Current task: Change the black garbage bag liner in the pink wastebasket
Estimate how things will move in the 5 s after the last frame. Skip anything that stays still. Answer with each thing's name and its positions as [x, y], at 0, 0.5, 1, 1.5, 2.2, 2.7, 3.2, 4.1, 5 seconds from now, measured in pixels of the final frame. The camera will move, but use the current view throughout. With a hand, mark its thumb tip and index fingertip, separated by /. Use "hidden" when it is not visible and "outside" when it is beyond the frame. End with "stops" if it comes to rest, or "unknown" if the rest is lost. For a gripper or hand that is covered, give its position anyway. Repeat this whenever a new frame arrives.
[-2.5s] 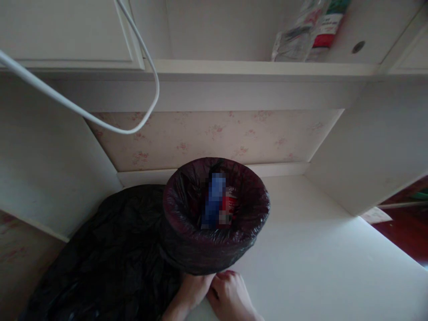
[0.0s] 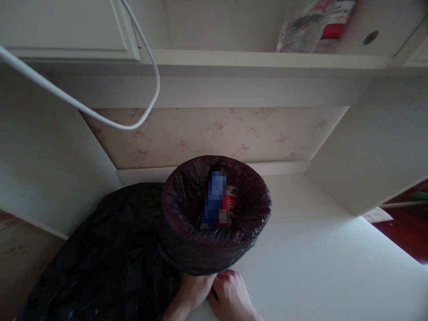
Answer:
black garbage bag with trash: [216, 213] [216, 213] [216, 213] [216, 213] [217, 222] [219, 216] [218, 204] [218, 203] [219, 199]
right hand: [210, 290]/[208, 293] [210, 290]/[208, 292] [211, 290]/[208, 292] [210, 292]/[212, 298] [256, 233]/[252, 235] [278, 228]/[282, 237] [284, 198]/[290, 209] [249, 168]/[247, 161] [230, 159]/[225, 143]

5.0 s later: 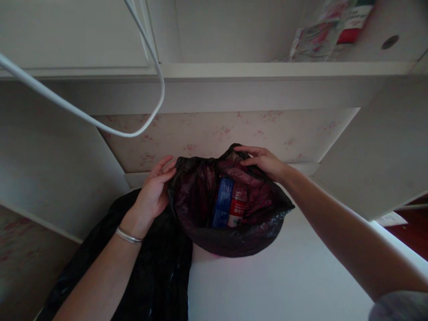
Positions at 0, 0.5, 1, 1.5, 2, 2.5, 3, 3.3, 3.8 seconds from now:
black garbage bag with trash: [227, 203] [220, 202] [224, 207] [231, 197] [228, 192] [221, 188] [224, 189] [223, 189] [223, 202]
left hand: [177, 172]/[173, 157] [145, 186]/[147, 174] [170, 231]/[167, 233] [139, 223]/[137, 229] [162, 209]/[160, 184] [166, 165]/[149, 150] [179, 172]/[178, 167] [185, 176]/[182, 160] [214, 177]/[210, 155]
right hand: [240, 164]/[234, 148] [267, 160]/[264, 145] [286, 194]/[281, 191] unknown

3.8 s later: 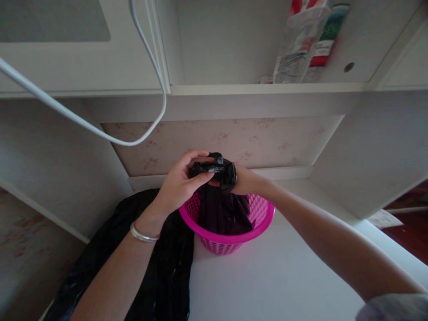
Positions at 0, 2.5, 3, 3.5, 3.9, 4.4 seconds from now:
black garbage bag with trash: [222, 200] [243, 277] [238, 260] [243, 262] [236, 263] [232, 263]
left hand: [213, 174]/[209, 156] [188, 219]/[187, 215] unknown
right hand: [209, 186]/[200, 177] [261, 239]/[257, 238] [300, 199]/[295, 190] [278, 255]/[284, 208] [303, 232]/[314, 235] [315, 274]/[298, 227]

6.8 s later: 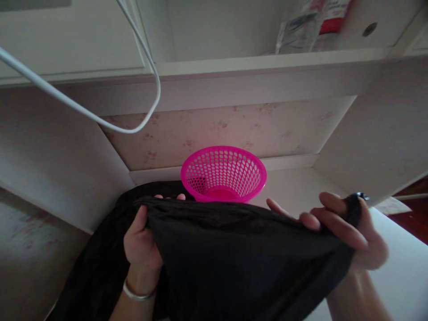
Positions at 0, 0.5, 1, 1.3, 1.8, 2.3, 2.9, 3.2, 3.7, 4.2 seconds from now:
black garbage bag with trash: [241, 259] [238, 273] [234, 280] [222, 277] [224, 280] [226, 283] [241, 286] [240, 281] [242, 287] [244, 290]
left hand: [146, 201]/[158, 200] [212, 220]/[207, 227] [227, 239]/[230, 245] [223, 213]/[222, 230] [234, 213]/[226, 241] unknown
right hand: [354, 199]/[340, 224] [268, 222]/[249, 224] [265, 258]/[258, 246] [249, 275]/[243, 267] [250, 292]/[259, 307] [244, 296]/[232, 291] [250, 258]/[231, 258] [263, 242]/[246, 242] [254, 261]/[262, 236] [264, 261]/[250, 256]

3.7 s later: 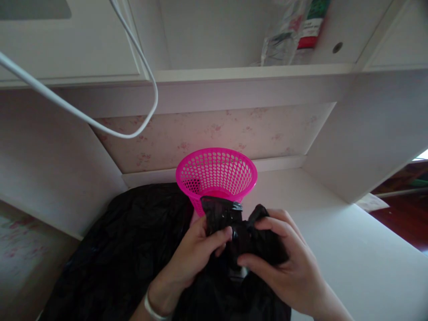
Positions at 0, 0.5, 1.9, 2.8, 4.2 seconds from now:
left hand: [234, 230]/[230, 234] [228, 220]/[221, 226] [233, 244]/[235, 256] [227, 255]/[231, 262] [229, 271]/[238, 265]
right hand: [244, 254]/[250, 230] [252, 253]/[239, 248] [244, 222]/[234, 204] [241, 312]/[261, 297] [235, 236]/[219, 217]

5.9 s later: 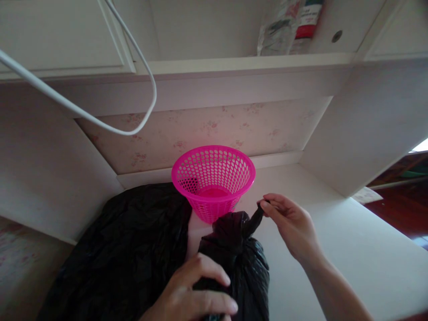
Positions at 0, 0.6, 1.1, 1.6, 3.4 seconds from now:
black garbage bag with trash: [235, 266] [233, 276] [253, 267] [309, 235] [308, 207]
empty black garbage bag: [119, 257] [119, 257] [119, 257] [119, 257] [142, 263]
right hand: [259, 201]/[259, 199] [246, 247]/[239, 210] [264, 249]/[264, 266] [314, 199]/[316, 203] [197, 248]/[195, 246]

